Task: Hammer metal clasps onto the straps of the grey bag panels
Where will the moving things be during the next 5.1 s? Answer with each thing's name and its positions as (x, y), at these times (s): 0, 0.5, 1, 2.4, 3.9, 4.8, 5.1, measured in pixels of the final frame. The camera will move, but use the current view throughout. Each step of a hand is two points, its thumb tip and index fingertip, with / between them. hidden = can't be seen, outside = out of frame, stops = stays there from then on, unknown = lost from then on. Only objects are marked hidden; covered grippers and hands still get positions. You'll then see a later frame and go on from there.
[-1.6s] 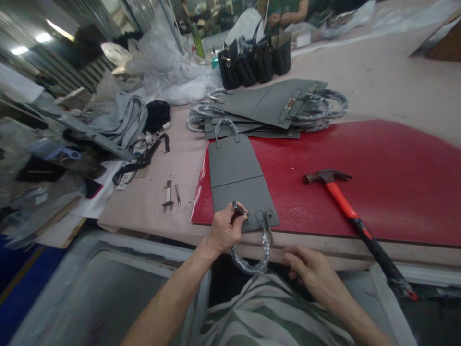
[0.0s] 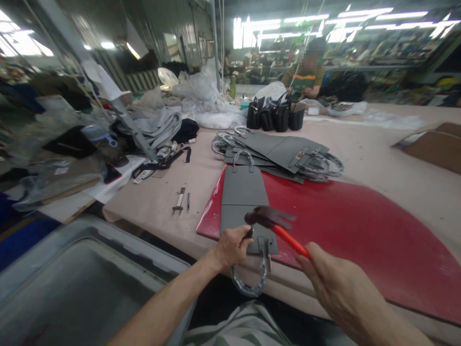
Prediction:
claw hammer with red and black handle: (295, 244) (303, 247) (272, 231) (274, 233) (294, 232) (300, 246) (299, 249)
dark thick metal punch: (249, 232) (250, 231) (247, 234) (237, 230) (236, 227) (244, 232) (244, 232)
left hand: (249, 240)/(253, 237) (249, 239)/(253, 236) (252, 239)/(254, 236) (242, 235)/(245, 234) (241, 234)/(243, 233) (244, 238)/(247, 236) (245, 237)/(248, 236)
right hand: (308, 252)/(316, 267) (308, 263)/(318, 274) (268, 236)/(273, 240) (266, 237)/(272, 241) (293, 240)/(305, 258) (298, 252)/(309, 272) (297, 252)/(307, 270)

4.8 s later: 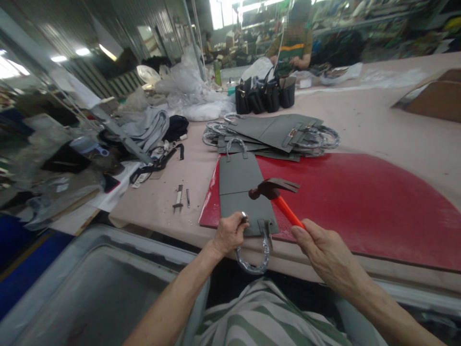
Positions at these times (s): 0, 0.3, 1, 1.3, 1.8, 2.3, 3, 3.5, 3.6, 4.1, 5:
claw hammer with red and black handle: (295, 221) (294, 224) (304, 215) (368, 196) (311, 219) (309, 213) stops
dark thick metal punch: (243, 217) (244, 217) (246, 216) (246, 215) (244, 218) (222, 207) (203, 190) (204, 195) stops
thin silver metal punch: (188, 198) (188, 198) (188, 198) (188, 198) (188, 198) (188, 198) (188, 198) (188, 198) (188, 198) (187, 203) (241, 213)
left hand: (244, 223)/(247, 221) (245, 222)/(247, 220) (245, 222)/(248, 220) (246, 223)/(247, 221) (246, 223)/(248, 219) (232, 209)/(231, 210) (204, 196)/(206, 192) (188, 197)/(191, 195) (183, 196)/(185, 196) (192, 195)/(191, 196) (243, 210)/(242, 213)
right hand: (294, 227)/(306, 244) (291, 227)/(303, 242) (307, 227)/(310, 240) (319, 221)/(316, 233) (306, 212)/(311, 228) (259, 230)/(260, 213) stops

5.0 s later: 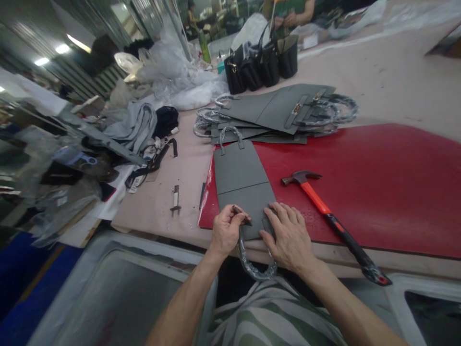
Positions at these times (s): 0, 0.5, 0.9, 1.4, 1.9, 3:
claw hammer with red and black handle: (326, 211) (326, 211) (324, 215) (345, 208) (299, 248) (326, 206)
thin silver metal punch: (241, 214) (243, 216) (248, 220) (249, 217) (249, 223) (206, 198)
left hand: (243, 211)/(242, 214) (245, 219)/(249, 220) (250, 222)/(252, 223) (249, 222)/(252, 225) (249, 223)/(253, 224) (207, 197)/(210, 201)
right hand: (264, 228)/(265, 210) (267, 227)/(268, 212) (326, 219)/(326, 217) (316, 224)/(331, 240) (314, 254)/(326, 266) (271, 239)/(263, 217)

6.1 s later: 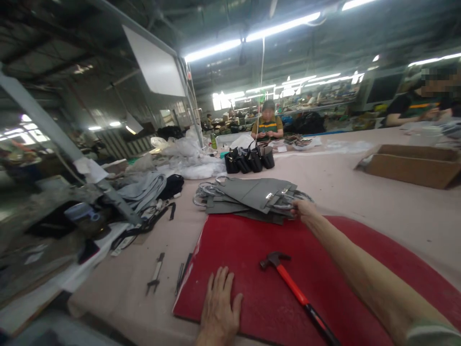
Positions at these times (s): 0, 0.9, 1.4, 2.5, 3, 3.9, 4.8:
grey bag panel with metal clasp: (256, 192) (233, 249) (237, 255) (239, 260) stops
left hand: (233, 294)/(232, 274) (215, 288)/(217, 280) (219, 291)/(222, 280) (226, 301)/(226, 281) (225, 292)/(224, 277) (169, 275)/(169, 270) (221, 334)/(224, 303)
right hand: (293, 193)/(289, 195) outside (287, 340)/(291, 338) (242, 319)/(240, 304) (236, 320)/(237, 297) (240, 322)/(238, 303) (238, 322)/(238, 315)

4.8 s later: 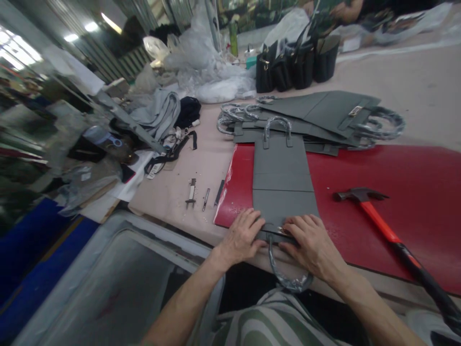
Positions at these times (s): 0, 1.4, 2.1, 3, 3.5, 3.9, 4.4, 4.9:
two-pronged metal punch: (192, 193) (192, 193) (193, 191) (246, 215) (246, 212) (247, 213) (246, 213) (249, 207)
left hand: (265, 243)/(268, 223) (218, 197)/(216, 191) (199, 199)/(193, 197) (257, 225)/(260, 218) (255, 218)/(257, 216) (258, 221)/(258, 219) (257, 222)/(258, 219) (259, 218)/(261, 216)

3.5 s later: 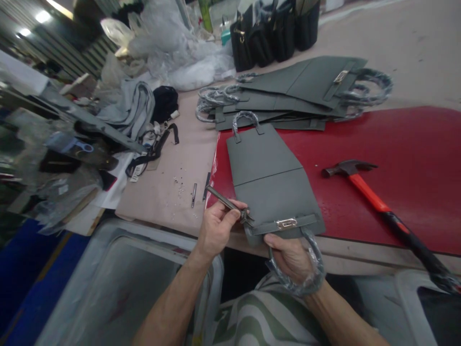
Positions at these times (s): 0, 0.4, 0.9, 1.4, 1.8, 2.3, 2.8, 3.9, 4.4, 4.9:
claw hammer with red and black handle: (380, 207) (380, 207) (380, 207) (380, 207) (380, 207) (380, 207) (380, 207) (382, 213) outside (320, 241)
two-pronged metal punch: (228, 204) (228, 205) (228, 205) (231, 199) (230, 201) (236, 203) (242, 200) (257, 215) (256, 215) (255, 219)
left hand: (239, 209)/(242, 206) (241, 212)/(243, 209) (242, 213)/(243, 209) (244, 208)/(247, 205) (243, 209)/(246, 206) (246, 212)/(250, 207) (250, 209)/(255, 206) (258, 220)/(263, 216) stops
right hand: (265, 234)/(266, 206) (264, 231)/(263, 208) (263, 232)/(265, 206) (261, 230)/(260, 207) (264, 231)/(261, 207) (262, 225)/(261, 204) (267, 224)/(266, 218) (375, 211)/(386, 216) (405, 246)/(393, 249) (336, 248)/(352, 260)

